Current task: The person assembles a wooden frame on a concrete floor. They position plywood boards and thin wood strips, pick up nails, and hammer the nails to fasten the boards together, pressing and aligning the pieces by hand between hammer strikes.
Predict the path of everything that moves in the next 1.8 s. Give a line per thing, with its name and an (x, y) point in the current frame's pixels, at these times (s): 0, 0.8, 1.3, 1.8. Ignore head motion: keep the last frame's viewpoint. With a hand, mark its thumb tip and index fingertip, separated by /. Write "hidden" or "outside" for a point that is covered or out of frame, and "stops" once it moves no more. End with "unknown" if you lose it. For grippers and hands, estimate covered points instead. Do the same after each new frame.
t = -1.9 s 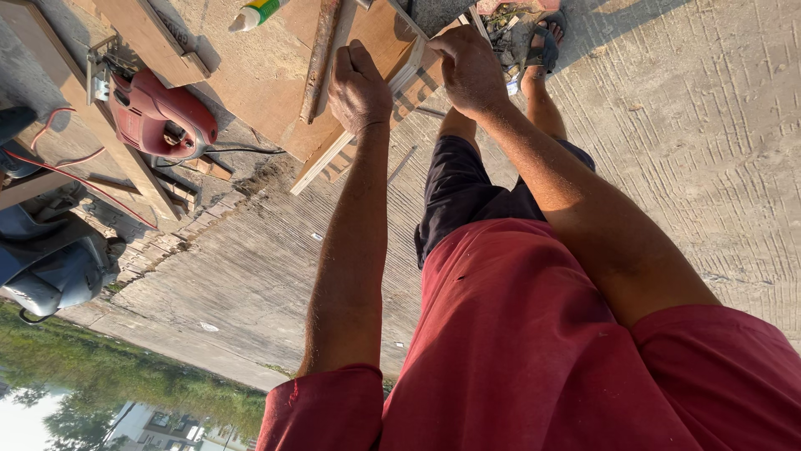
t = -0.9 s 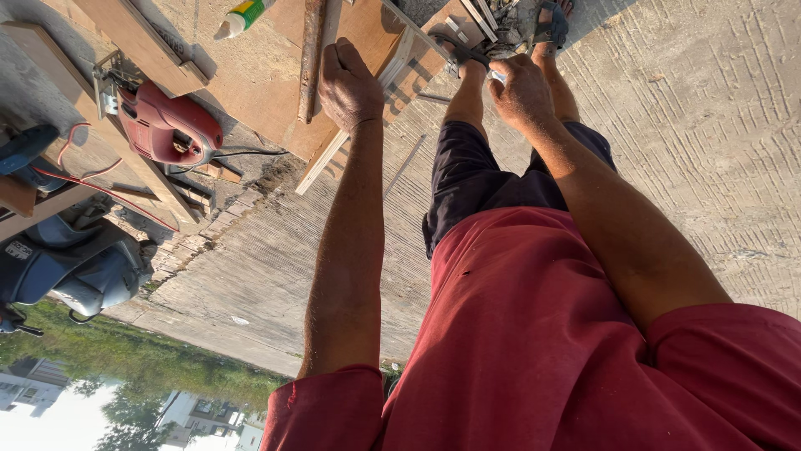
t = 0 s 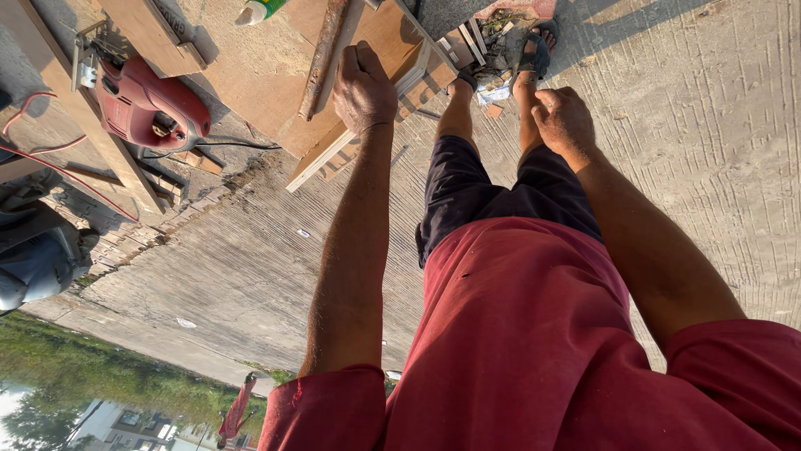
right hand: (533, 107)/(537, 92) (468, 103)/(466, 84) outside outside

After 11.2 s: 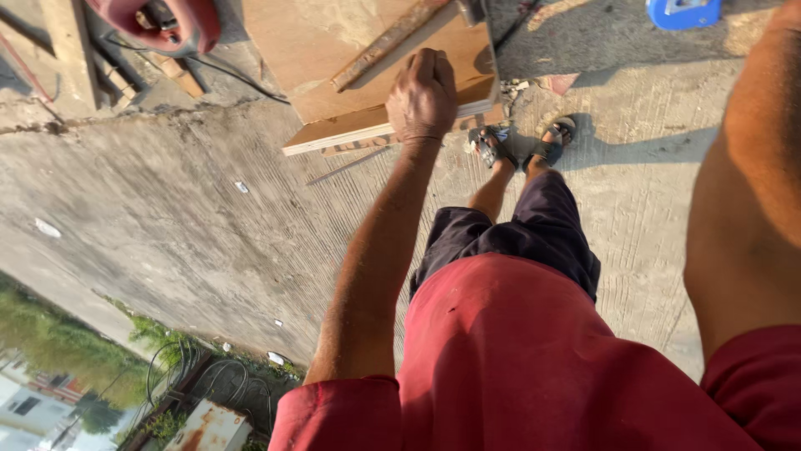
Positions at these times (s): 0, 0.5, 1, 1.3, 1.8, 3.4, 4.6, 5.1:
narrow plywood board: (388, 120) (391, 107) (386, 86) (422, 56) outside outside (456, 65) (464, 66)
left hand: (440, 53)/(439, 66) (460, 37)/(453, 43) (479, 11)/(469, 12) outside outside unknown

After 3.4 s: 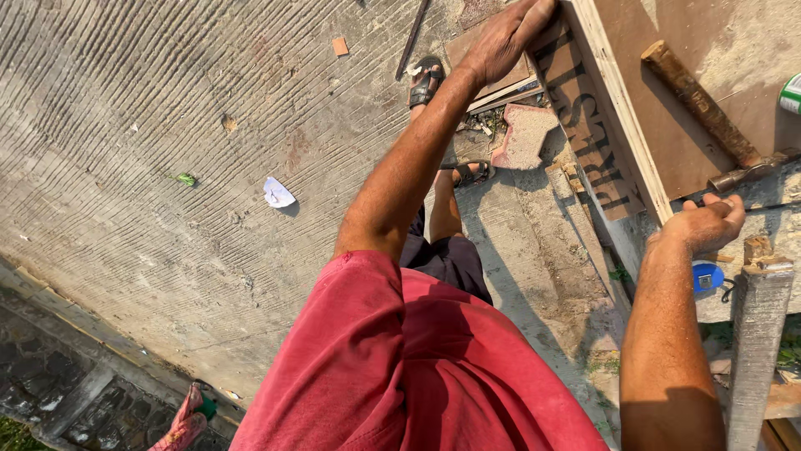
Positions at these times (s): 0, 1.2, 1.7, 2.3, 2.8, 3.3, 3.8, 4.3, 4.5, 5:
narrow plywood board: (613, 100) (610, 148) (609, 154) (627, 167) (590, 155) (583, 131) (580, 139) (572, 130) stops
right hand: (731, 211)/(733, 195) (725, 244)/(731, 236) (725, 254)/(730, 244) (736, 248)/(743, 237) (715, 235)/(717, 224) (687, 224)/(690, 216) (677, 217)/(683, 208) (670, 212)/(676, 204) stops

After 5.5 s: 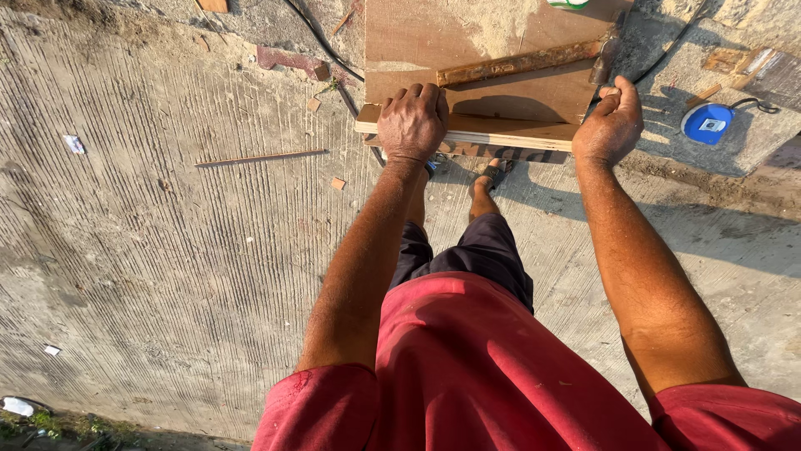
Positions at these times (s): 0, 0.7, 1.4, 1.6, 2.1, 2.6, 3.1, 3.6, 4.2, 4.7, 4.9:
left hand: (440, 90)/(430, 100) (516, 112)/(505, 113) (531, 96)/(515, 108) (521, 98)/(506, 107) (499, 93)/(485, 103) (496, 92)/(485, 102) (492, 88)/(482, 99) (492, 85)/(478, 104) (507, 86)/(478, 101) (520, 95)/(497, 106) (513, 98)/(495, 106)
right hand: (618, 91)/(618, 79) (609, 92)/(611, 80) (578, 111)/(591, 97) (531, 148)/(541, 137) (488, 141)/(523, 127) (490, 141)/(528, 128) (484, 136)/(524, 126) (487, 135)/(524, 124) (489, 135)/(523, 124) (497, 137)/(524, 126) (495, 140)/(523, 128)

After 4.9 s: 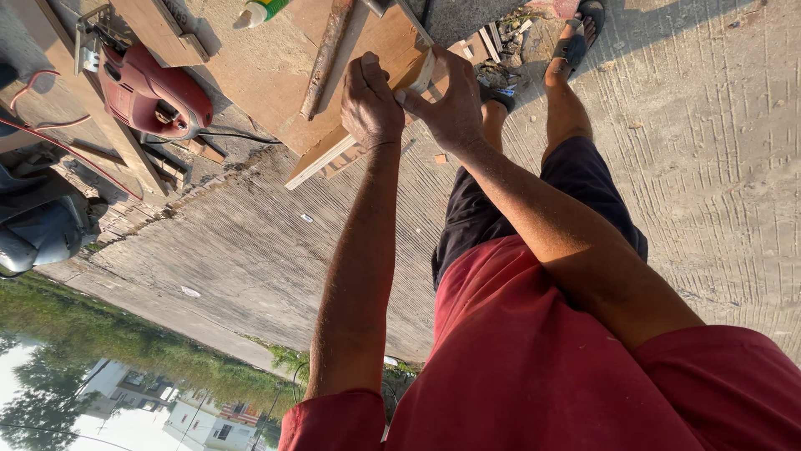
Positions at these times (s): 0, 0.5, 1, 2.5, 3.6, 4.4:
narrow plywood board: (360, 121) (357, 122) (352, 118) (379, 94) (430, 51) (419, 55)
left hand: (368, 57)/(377, 66) (378, 47)/(380, 54) (380, 28)/(384, 40) (418, 8)/(416, 15) (341, 190)/(343, 186) (397, 194)/(399, 185)
right hand: (398, 97)/(436, 47) (409, 89)/(436, 41) (418, 59)/(425, 30) outside outside outside

